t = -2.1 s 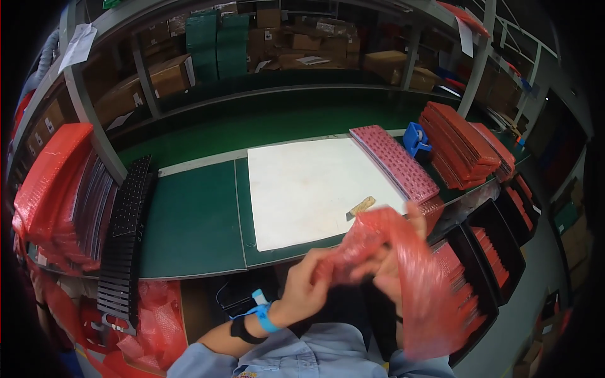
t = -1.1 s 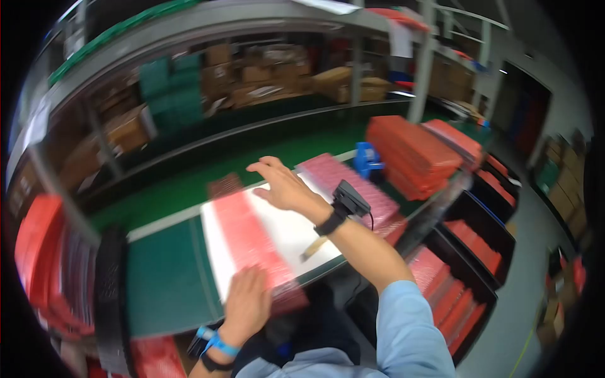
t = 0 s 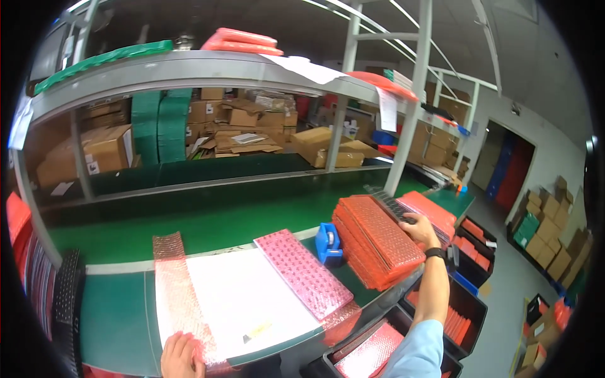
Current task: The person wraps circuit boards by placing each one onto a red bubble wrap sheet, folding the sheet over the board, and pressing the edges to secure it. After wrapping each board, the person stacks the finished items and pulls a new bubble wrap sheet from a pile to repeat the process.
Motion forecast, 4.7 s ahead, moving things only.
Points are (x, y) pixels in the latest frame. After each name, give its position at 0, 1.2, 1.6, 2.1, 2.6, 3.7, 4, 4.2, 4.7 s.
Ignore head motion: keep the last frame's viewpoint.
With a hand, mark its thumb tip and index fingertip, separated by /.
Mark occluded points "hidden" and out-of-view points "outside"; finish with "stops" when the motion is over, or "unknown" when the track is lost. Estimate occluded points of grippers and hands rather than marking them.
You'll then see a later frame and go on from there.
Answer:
long red bubble wrap sheet: (181, 302) (178, 315) (177, 315) (186, 313) (185, 310) (195, 312) (190, 306) (174, 286) (179, 316)
black circuit board with white dots: (389, 206) (178, 289) (176, 297) (198, 295) (198, 298) (201, 299) (195, 291) (176, 270) (175, 313)
left hand: (197, 357)/(195, 342) (215, 374)/(210, 360) (213, 374)/(206, 358) (213, 365)/(207, 347) (211, 364)/(204, 347) (210, 366)/(205, 348) (209, 366)/(205, 349) (203, 360)/(203, 343) (207, 374)/(212, 364)
right hand: (401, 224)/(405, 215) (179, 314)/(190, 294) (173, 297)/(187, 270) (183, 266)/(178, 247) (180, 271)/(176, 251) (179, 254)/(181, 249) (177, 240)/(177, 234) (167, 209)/(166, 203) (206, 349)/(201, 348)

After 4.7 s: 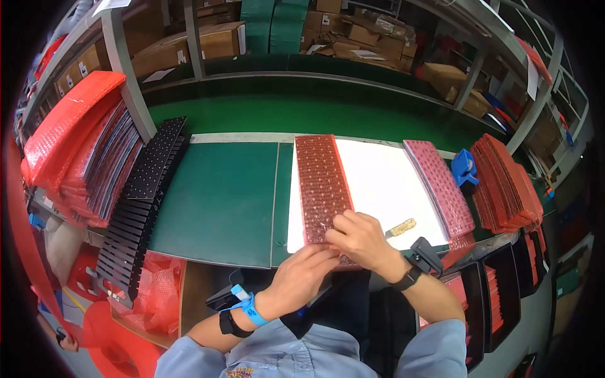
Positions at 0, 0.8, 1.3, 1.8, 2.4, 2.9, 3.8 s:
long red bubble wrap sheet: (322, 194) (322, 199) (329, 192) (325, 178) (329, 232) (323, 218) (330, 209)
black circuit board with white dots: (322, 189) (309, 189) (309, 189) hidden hidden hidden hidden
black circuit board with white dots: (155, 159) (155, 159) (164, 160) (214, 145) (328, 187) (325, 185) (324, 190)
left hand: (324, 270)/(339, 258) (330, 261)/(330, 249) (336, 262)/(333, 247) (333, 266)/(333, 246) (320, 263)/(321, 254) (333, 261)/(338, 247) (328, 251)/(339, 240)
right hand: (338, 238)/(338, 236) (288, 179)/(281, 161) (147, 162)/(160, 143) (191, 151)/(200, 127) (311, 193)/(316, 169) (307, 185)/(315, 161) (309, 147)/(311, 138)

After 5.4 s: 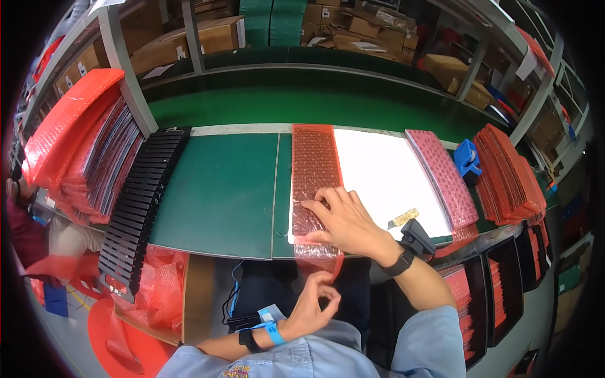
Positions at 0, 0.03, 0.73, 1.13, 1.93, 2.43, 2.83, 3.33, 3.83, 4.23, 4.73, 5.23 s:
long red bubble wrap sheet: (316, 184) (316, 184) (315, 196) (316, 188) (321, 189) (321, 189) (315, 183) (308, 177) (324, 179) (328, 177) (322, 178) (322, 178)
black circuit board with white dots: (316, 180) (316, 180) (314, 187) (314, 181) (319, 181) (321, 180) (320, 171) stops
left hand: (339, 295)/(338, 277) (337, 294)/(335, 277) (299, 285)/(299, 283) (328, 233)/(337, 215) (327, 234)/(334, 219) (329, 233)/(333, 221) (329, 217)/(331, 208) (326, 216)/(330, 206) (321, 215)/(326, 207) (319, 212)/(323, 202) (320, 209)/(327, 196) (291, 206)/(300, 193)
right hand: (308, 241)/(310, 204) (310, 238)/(312, 204) (336, 262)/(351, 256) (343, 258)/(347, 251) (347, 261)/(350, 254) (340, 266)/(347, 259) (321, 278)/(317, 274) (314, 284)/(314, 283) (355, 289)/(357, 260) (464, 234)/(486, 229) (484, 206)/(522, 207) (508, 191)/(542, 188)

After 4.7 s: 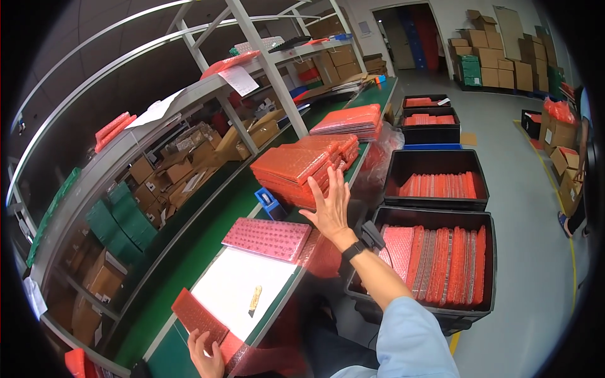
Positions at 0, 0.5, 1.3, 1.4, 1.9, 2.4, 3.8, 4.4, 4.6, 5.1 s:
thick bundle of red wrapped boards: (291, 164) (291, 164) (292, 164) (295, 163) (292, 158) (309, 129) (316, 134) stops
bundle of red wrapped boards: hidden hidden hidden hidden (308, 177) (308, 177) (308, 177) (302, 170) (301, 163) (298, 146)
left hand: (215, 343)/(209, 334) (205, 354)/(199, 345) (209, 371)/(205, 364) (208, 371)/(206, 364) (209, 375)/(207, 368) (209, 374)/(206, 367) (210, 375)/(204, 366) outside/(208, 372) stops
right hand: (305, 210)/(314, 175) (297, 183)/(309, 140) (320, 152)/(325, 172) (320, 150)/(326, 168) (304, 143)/(313, 143) (332, 116)/(335, 118) (351, 134)/(358, 133) (331, 163)/(338, 174) (327, 160)/(335, 167) (322, 137)/(324, 135)

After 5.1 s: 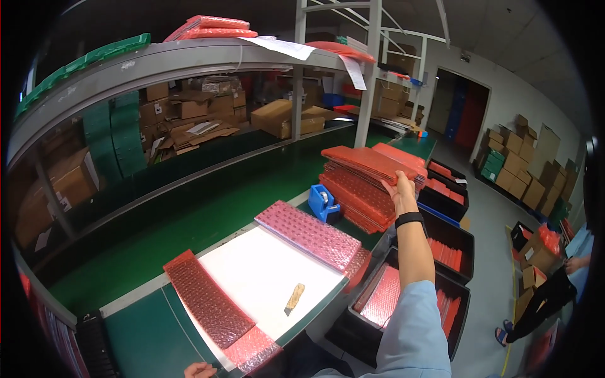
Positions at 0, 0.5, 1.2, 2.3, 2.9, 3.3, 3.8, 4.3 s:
bundle of red wrapped boards: (357, 191) (357, 191) (357, 191) (358, 188) (379, 145) (390, 156) stops
right hand: (395, 170)/(394, 168) (392, 166)/(392, 166) (404, 216)/(402, 215) (384, 191)/(383, 194) (410, 163)/(406, 164) (410, 160)/(407, 159) (415, 180)/(414, 178) (398, 210)/(392, 216)

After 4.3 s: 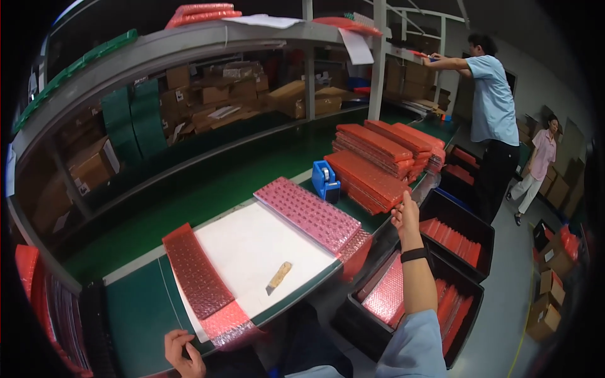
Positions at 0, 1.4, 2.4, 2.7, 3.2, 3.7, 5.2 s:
left hand: (190, 343)/(192, 337) (191, 349)/(193, 343) (185, 350)/(189, 343) (184, 350)/(188, 344) (185, 349)/(189, 343) (194, 347)/(194, 343) (168, 233)/(159, 218)
right hand: (408, 191)/(402, 198) (363, 185)/(361, 165) (359, 190)/(348, 175) (361, 187)/(351, 173) (362, 187)/(353, 173) (354, 168)/(350, 163) (246, 224)/(237, 219)

